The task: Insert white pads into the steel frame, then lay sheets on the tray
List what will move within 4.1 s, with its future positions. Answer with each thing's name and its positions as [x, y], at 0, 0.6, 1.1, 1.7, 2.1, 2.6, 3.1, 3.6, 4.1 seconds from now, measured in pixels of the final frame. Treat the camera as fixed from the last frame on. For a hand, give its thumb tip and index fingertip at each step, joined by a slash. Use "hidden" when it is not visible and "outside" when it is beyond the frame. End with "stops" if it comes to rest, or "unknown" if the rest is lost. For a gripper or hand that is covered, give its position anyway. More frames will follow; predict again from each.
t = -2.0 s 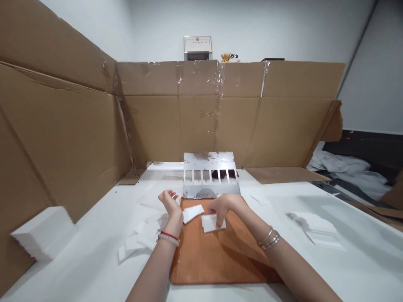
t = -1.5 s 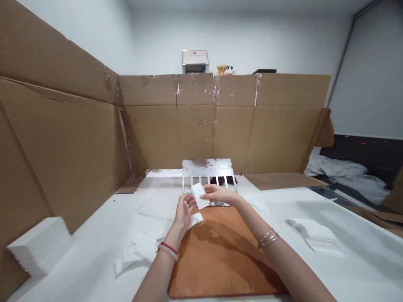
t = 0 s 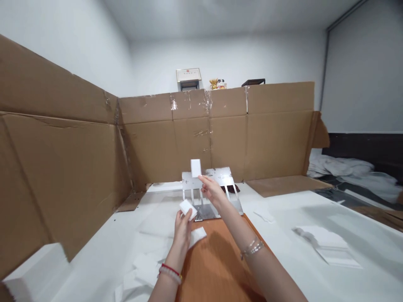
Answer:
white rectangular pad: [196, 168] [199, 166] [202, 165] [205, 164] [205, 164] [191, 187] [188, 172] [205, 157] [206, 161]
right hand: [196, 175]/[199, 177] [201, 174]/[202, 175] [203, 173]/[204, 175] [205, 173]/[207, 174] [206, 173]/[208, 175] [202, 193]/[213, 195] [200, 186]/[211, 194] [207, 166]/[211, 170] [207, 168]/[210, 171]

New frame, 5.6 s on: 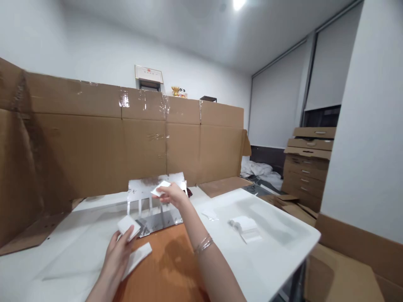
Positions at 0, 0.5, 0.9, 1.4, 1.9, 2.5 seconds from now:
stack of white pads: [128, 227] [129, 230] [129, 230] [129, 231] [128, 232] [120, 234]
white rectangular pad: [161, 189] [159, 186] [158, 184] [156, 181] [155, 185] [140, 255]
left hand: [133, 227]/[129, 227] [132, 229]/[130, 227] [130, 228]/[129, 228] [132, 229]/[129, 229] [131, 228]/[128, 228] [111, 228]/[118, 227]

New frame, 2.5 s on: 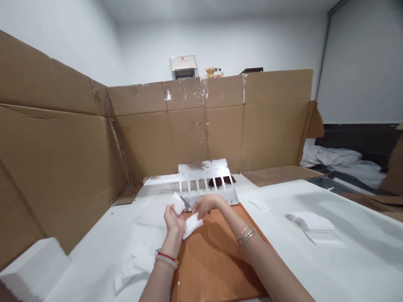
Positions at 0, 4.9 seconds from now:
left hand: [171, 197]/[175, 197] [182, 197]/[181, 198]
right hand: [193, 218]/[195, 218] [193, 177]/[194, 180]

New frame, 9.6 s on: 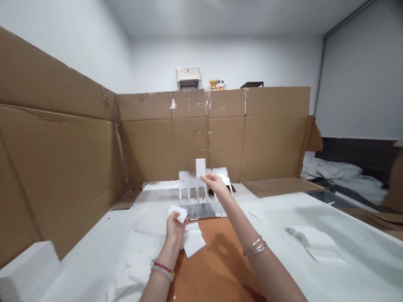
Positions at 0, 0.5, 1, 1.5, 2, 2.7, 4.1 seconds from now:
white rectangular pad: [201, 168] [203, 172] [197, 209] [190, 259] stops
white rectangular pad: hidden hidden hidden [185, 200] [203, 170] [205, 168] hidden
left hand: [172, 206]/[176, 206] [175, 205]/[178, 206] [177, 203]/[178, 204] [183, 205]/[181, 203] [176, 205]/[178, 206] [175, 207]/[177, 207] [172, 204]/[174, 204]

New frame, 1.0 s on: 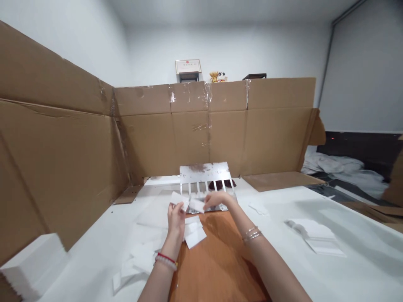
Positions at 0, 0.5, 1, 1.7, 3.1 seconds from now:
white rectangular pad: [198, 202] [191, 250] stops
white rectangular pad: hidden [186, 193] [204, 164] [206, 162] hidden

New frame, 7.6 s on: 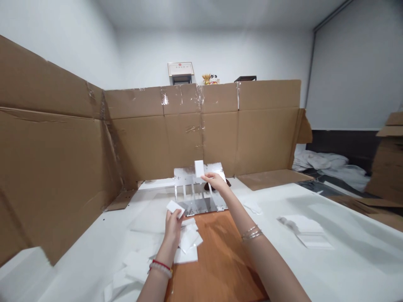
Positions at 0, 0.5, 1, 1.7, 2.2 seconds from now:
white rectangular pad: [199, 169] [199, 168] [199, 171] [200, 175] [200, 178]

